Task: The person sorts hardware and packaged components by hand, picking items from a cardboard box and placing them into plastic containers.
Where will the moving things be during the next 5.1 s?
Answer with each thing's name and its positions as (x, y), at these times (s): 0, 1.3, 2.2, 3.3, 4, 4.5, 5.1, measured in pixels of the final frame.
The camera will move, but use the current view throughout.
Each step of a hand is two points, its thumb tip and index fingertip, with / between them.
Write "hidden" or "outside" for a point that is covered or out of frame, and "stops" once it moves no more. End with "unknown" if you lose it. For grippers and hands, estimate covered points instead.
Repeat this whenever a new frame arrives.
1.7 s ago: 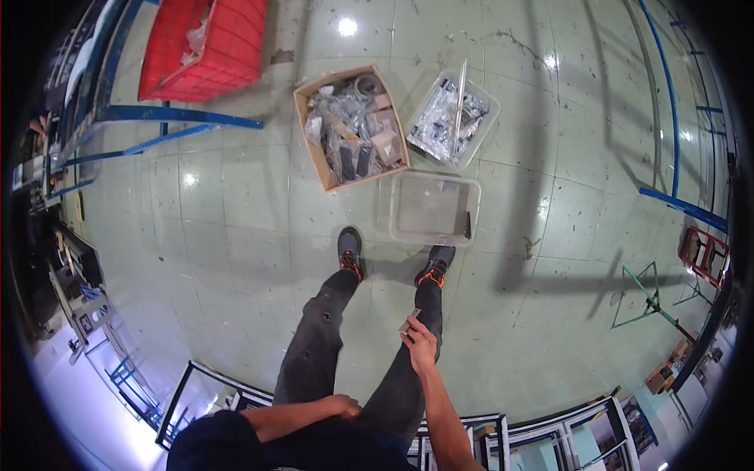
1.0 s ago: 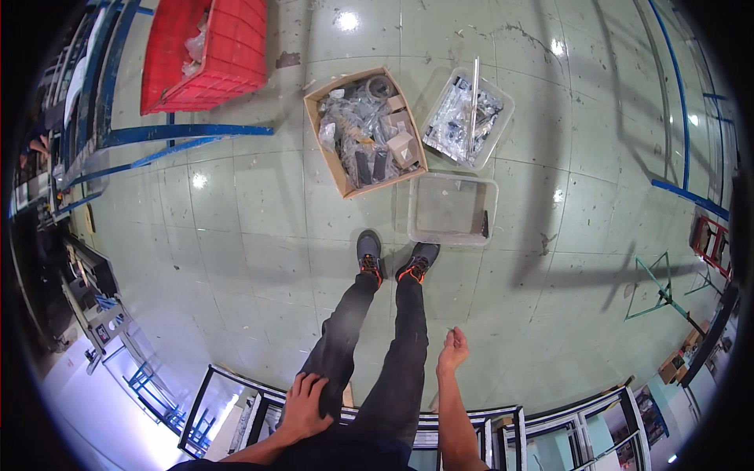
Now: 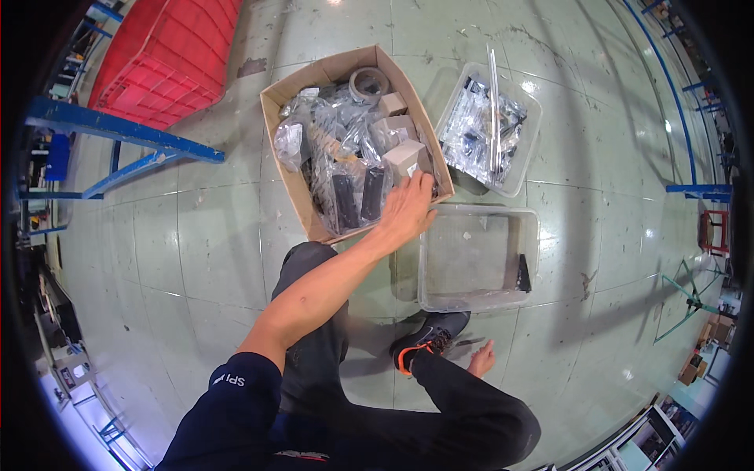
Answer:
large open cardboard box: (353, 144) (330, 156) (339, 156) stops
small tan adhesive bandage: hidden (303, 167) hidden hidden hidden (408, 135) (396, 142)
left hand: (434, 202)/(428, 185) (258, 153)/(266, 161) (295, 115)/(322, 93) (467, 118)/(464, 142) (453, 135)/(441, 137) (429, 122)/(375, 93) (387, 139)/(363, 101)
right hand: (488, 337)/(481, 346) (311, 207)/(319, 202) (356, 117)/(338, 103) (522, 126)/(450, 137) (499, 122)/(418, 100) (462, 116)/(403, 118) (402, 148)/(407, 164)

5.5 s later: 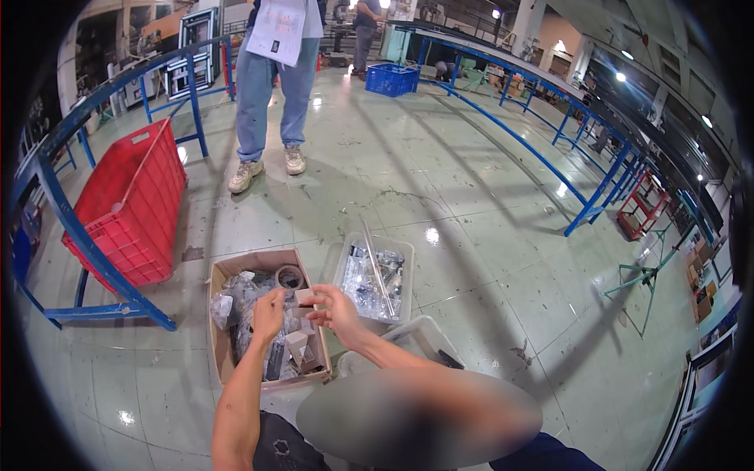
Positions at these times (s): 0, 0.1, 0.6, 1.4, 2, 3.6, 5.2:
small tan adhesive bandage: (303, 298) (291, 300) (269, 288) (318, 290) (313, 296) hidden hidden
left hand: (282, 294)/(284, 299) (281, 302)/(277, 303) (260, 283)/(265, 290) (220, 302)/(224, 300) (257, 271)/(266, 269) (338, 295)/(348, 297) (317, 256)/(288, 172)
right hand: (324, 285)/(309, 296) (311, 299)/(314, 288) (342, 303)/(332, 281) (309, 316)/(299, 295) (316, 275)/(316, 307) (365, 266)/(313, 289) (325, 275)/(317, 270)

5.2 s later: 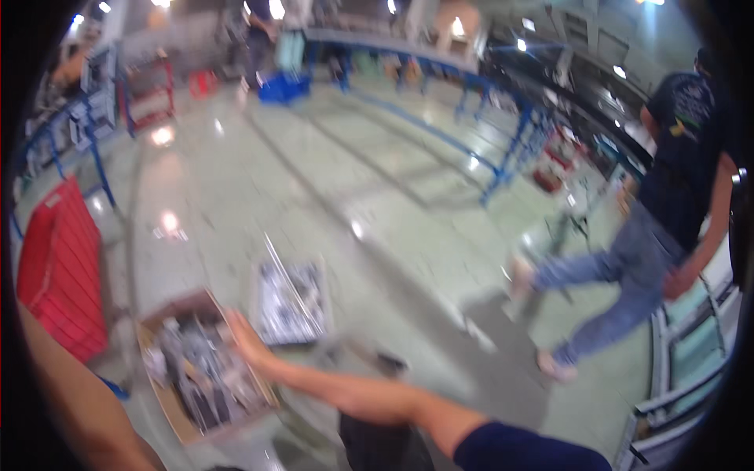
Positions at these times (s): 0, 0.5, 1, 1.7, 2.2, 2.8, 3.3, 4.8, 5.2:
large open cardboard box: (206, 365) (206, 365) (206, 365) (206, 365) (206, 365) (206, 365) (211, 410) (208, 401) (208, 401)
clear plastic tub: (353, 371) (353, 371) (353, 371) (353, 371) (353, 371) (353, 371) (338, 401) (325, 397) (325, 397)
clear bags of black and silver hardware: (207, 403) (207, 403) (207, 403) (207, 403) (207, 403) (207, 403) (207, 403) (249, 370) (304, 352)
right hand: (232, 317)/(227, 313) (235, 309)/(248, 295) (209, 401)/(210, 390) (221, 403)/(218, 367) (325, 365)/(326, 360) (377, 437)/(382, 432) (374, 393)/(378, 391) (266, 381)/(236, 370) (346, 347)/(316, 336)

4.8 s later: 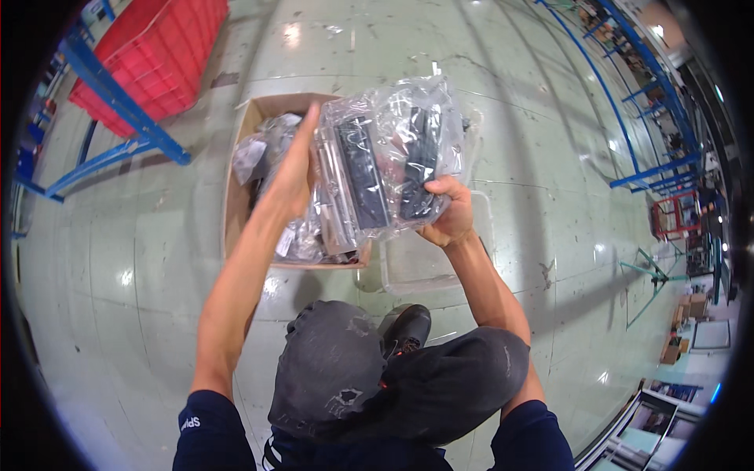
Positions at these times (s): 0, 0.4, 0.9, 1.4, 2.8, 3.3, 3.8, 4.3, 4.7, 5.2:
clear bags of black and silver hardware: (386, 165) (453, 179) (446, 228) (456, 237) (433, 228) stops
labelled bag of dark parts: hidden hidden hidden hidden hidden (314, 201) (335, 139) (322, 135) stops
left hand: (332, 117)/(350, 121) (417, 193)/(416, 178) (435, 239)/(426, 229) (429, 242)/(426, 233) (423, 393)/(436, 370) (185, 281)/(169, 260) (155, 337)/(36, 214) unknown
right hand: (430, 183)/(394, 155) (509, 199)/(483, 170) (484, 233)/(476, 230) (490, 241)/(497, 237) (274, 231)/(286, 210) (298, 179)/(288, 170) (336, 119)/(340, 103) (276, 238)/(274, 226) (296, 253)/(287, 247) (308, 253)/(296, 220)

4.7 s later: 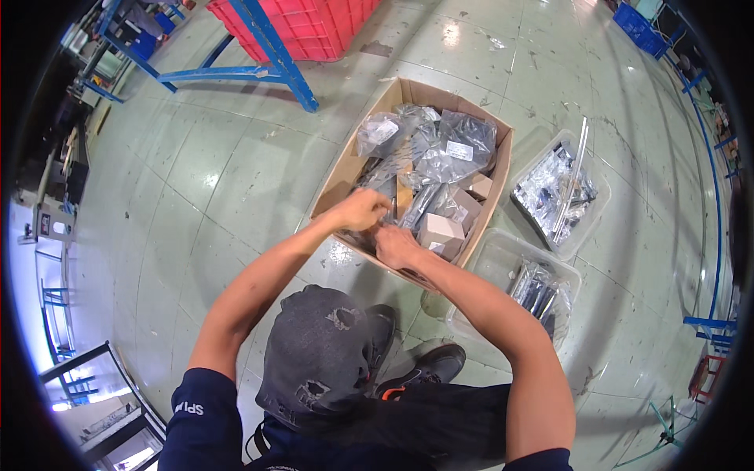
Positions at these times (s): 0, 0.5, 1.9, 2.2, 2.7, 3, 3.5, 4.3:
clear bag of black and silver hardware: hidden (374, 215) (536, 276) (516, 295) (497, 281) (483, 282) stops
crumpled labelled bag of black parts: hidden hidden (376, 229) (376, 229) (378, 231) (383, 228) (366, 205) (341, 131)
long narrow bag of metal parts: (419, 203) (419, 203) (419, 203) (419, 203) (419, 203) (419, 203) (411, 206) (398, 213)
left hand: (382, 212)/(388, 210) (380, 212)/(379, 186) (416, 189)/(415, 186) (383, 217)/(383, 202) (369, 247)/(371, 224) (363, 224)/(367, 211) (359, 180)/(369, 178) (328, 130)/(318, 118)
right hand: (380, 244)/(374, 234) (391, 249)/(395, 213) (542, 287)/(551, 263) (523, 308)/(530, 295) (490, 289)/(499, 281) (522, 255)/(534, 238) (387, 199)/(409, 172) (414, 199)/(413, 186)

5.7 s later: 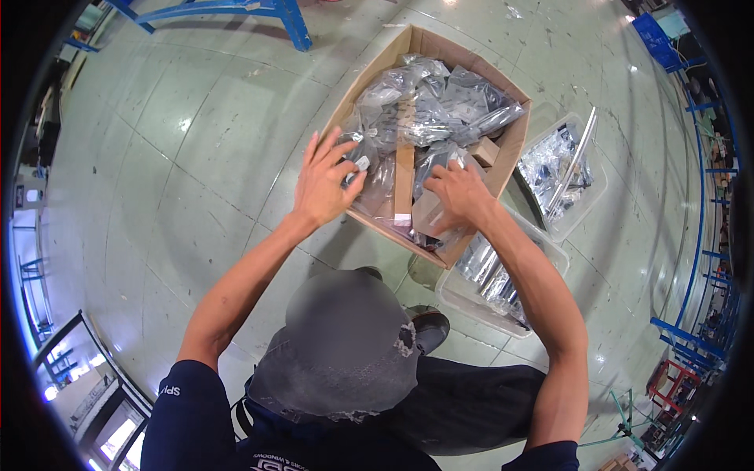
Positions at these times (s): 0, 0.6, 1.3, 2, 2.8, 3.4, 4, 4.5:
clear bag of black and silver hardware: hidden (433, 221) (433, 221) (433, 221) (425, 226) (440, 199) (498, 195) (526, 270)
small cardboard carton with white label: (438, 212) (466, 136) (460, 164) (427, 163) (366, 188) (373, 190) stops
left hand: (358, 171)/(357, 161) (365, 165)/(360, 163) (356, 184)/(351, 176) (410, 159)/(410, 150) (345, 192)/(366, 167) (439, 174)/(463, 157) (491, 192)/(492, 194) (415, 146)/(429, 136)
right hand: (440, 221)/(431, 184) (483, 115)/(471, 127) (482, 140)/(470, 132) (498, 178)/(500, 171) (429, 235)/(434, 233) (470, 213)/(471, 204) (508, 201)/(510, 191) (545, 272)/(537, 269)

